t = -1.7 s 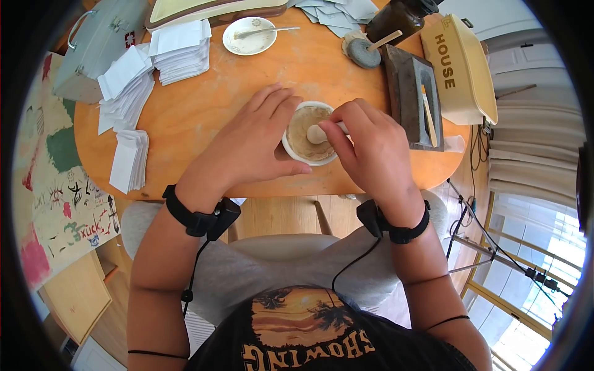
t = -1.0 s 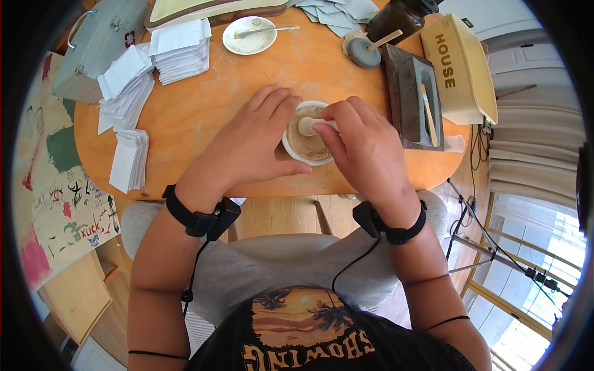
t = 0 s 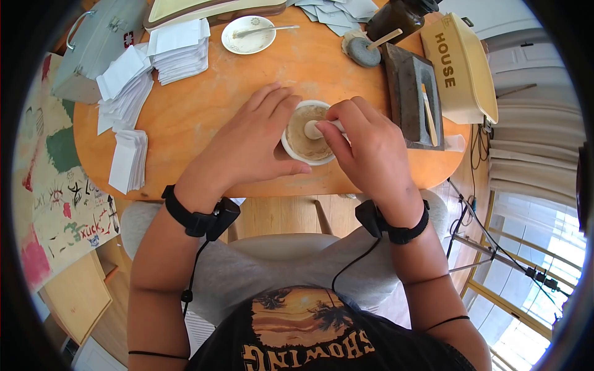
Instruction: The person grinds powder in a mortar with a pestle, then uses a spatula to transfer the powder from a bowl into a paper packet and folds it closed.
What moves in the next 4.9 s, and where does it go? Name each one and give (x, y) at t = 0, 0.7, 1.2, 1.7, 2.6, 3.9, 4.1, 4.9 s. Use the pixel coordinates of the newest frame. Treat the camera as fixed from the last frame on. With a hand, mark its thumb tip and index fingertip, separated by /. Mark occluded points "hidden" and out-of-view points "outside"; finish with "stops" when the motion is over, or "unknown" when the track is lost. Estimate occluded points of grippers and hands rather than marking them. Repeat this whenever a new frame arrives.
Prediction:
white ceramic pestle: (324, 128) (322, 127) (318, 137) (338, 137) (335, 139) (355, 122) (353, 127) (338, 122)
right hand: (321, 128)/(337, 123) (321, 126)/(334, 121) (316, 136)/(330, 131) (334, 134)/(350, 131) (328, 137)/(345, 132) (352, 116)/(366, 115) (353, 118)/(366, 117) (332, 121)/(348, 117)

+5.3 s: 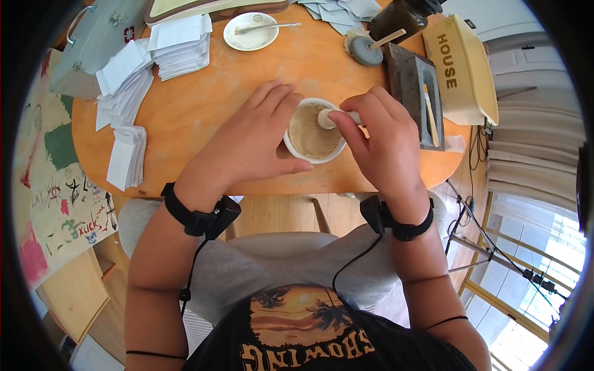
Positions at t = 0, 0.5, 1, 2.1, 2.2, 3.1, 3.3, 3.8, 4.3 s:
white ceramic pestle: (336, 118) (330, 114) (321, 115) (314, 119) (314, 120) (313, 129) (314, 131) (315, 135) (315, 138)
right hand: (331, 117)/(346, 114) (326, 118)/(340, 112) (320, 118)/(334, 111) (311, 126)/(324, 116) unknown

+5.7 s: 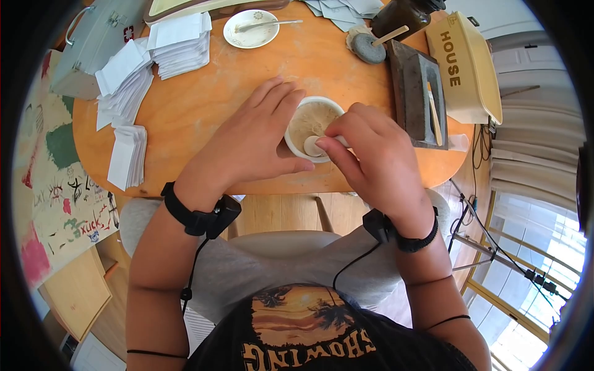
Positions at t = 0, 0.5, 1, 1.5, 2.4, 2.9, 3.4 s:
white ceramic pestle: (324, 144) (326, 142) (331, 140) (337, 137) (339, 129) (337, 126) (330, 127)
right hand: (321, 143)/(340, 139) (324, 142)/(344, 138) (331, 140)/(348, 135) (334, 138)/(351, 132) (338, 127)/(354, 123) (336, 125)/(350, 119) (329, 126)/(345, 120)

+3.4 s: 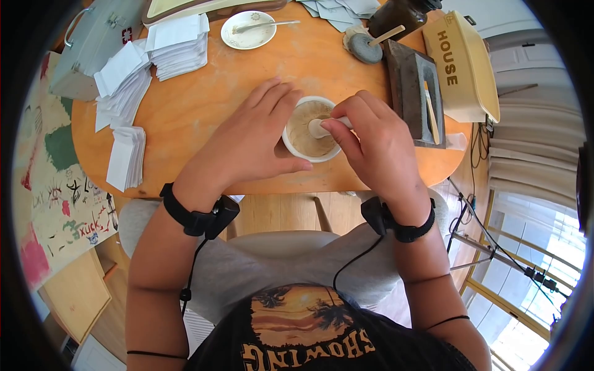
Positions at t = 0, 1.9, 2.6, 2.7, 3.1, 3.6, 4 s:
right hand: (327, 125)/(343, 119) (318, 131)/(332, 124) (318, 138)/(334, 127) (320, 138)/(336, 126) (321, 132)/(337, 122) (324, 128)/(337, 119) (317, 132)/(332, 122)

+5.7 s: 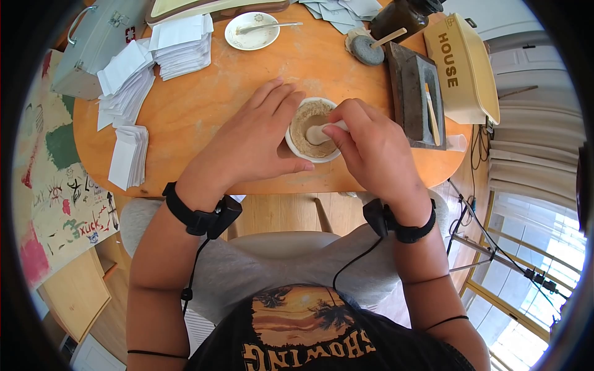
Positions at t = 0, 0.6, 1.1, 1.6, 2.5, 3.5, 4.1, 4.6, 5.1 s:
white ceramic pestle: (326, 132) (326, 129) (332, 133) (320, 136) (325, 137) (333, 138) (343, 127) (344, 117) (340, 112)
right hand: (325, 130)/(337, 122) (325, 129)/(338, 122) (334, 129)/(345, 123) (325, 135)/(336, 128) (327, 137)/(339, 131) (335, 138)/(348, 132) (344, 128)/(357, 122) (342, 120)/(357, 115) (339, 115)/(355, 109)

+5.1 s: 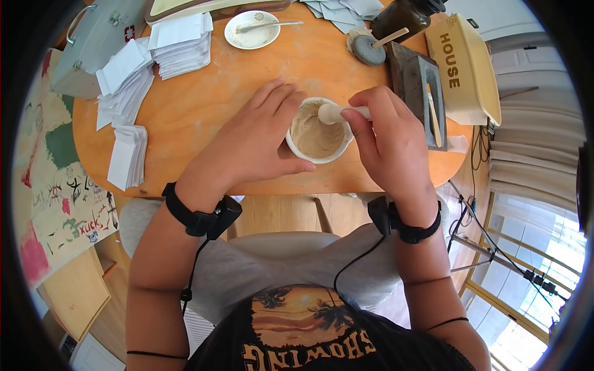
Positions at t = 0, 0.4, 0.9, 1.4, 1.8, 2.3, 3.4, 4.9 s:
white ceramic pestle: (341, 113) (336, 117) (335, 115) (333, 115) (325, 116) (319, 119) hidden (321, 130)
right hand: (340, 116)/(356, 109) (334, 117)/(350, 111) (334, 117)/(348, 110) (332, 117)/(346, 110) (327, 119)/(342, 112) (321, 125)/(335, 117) unknown

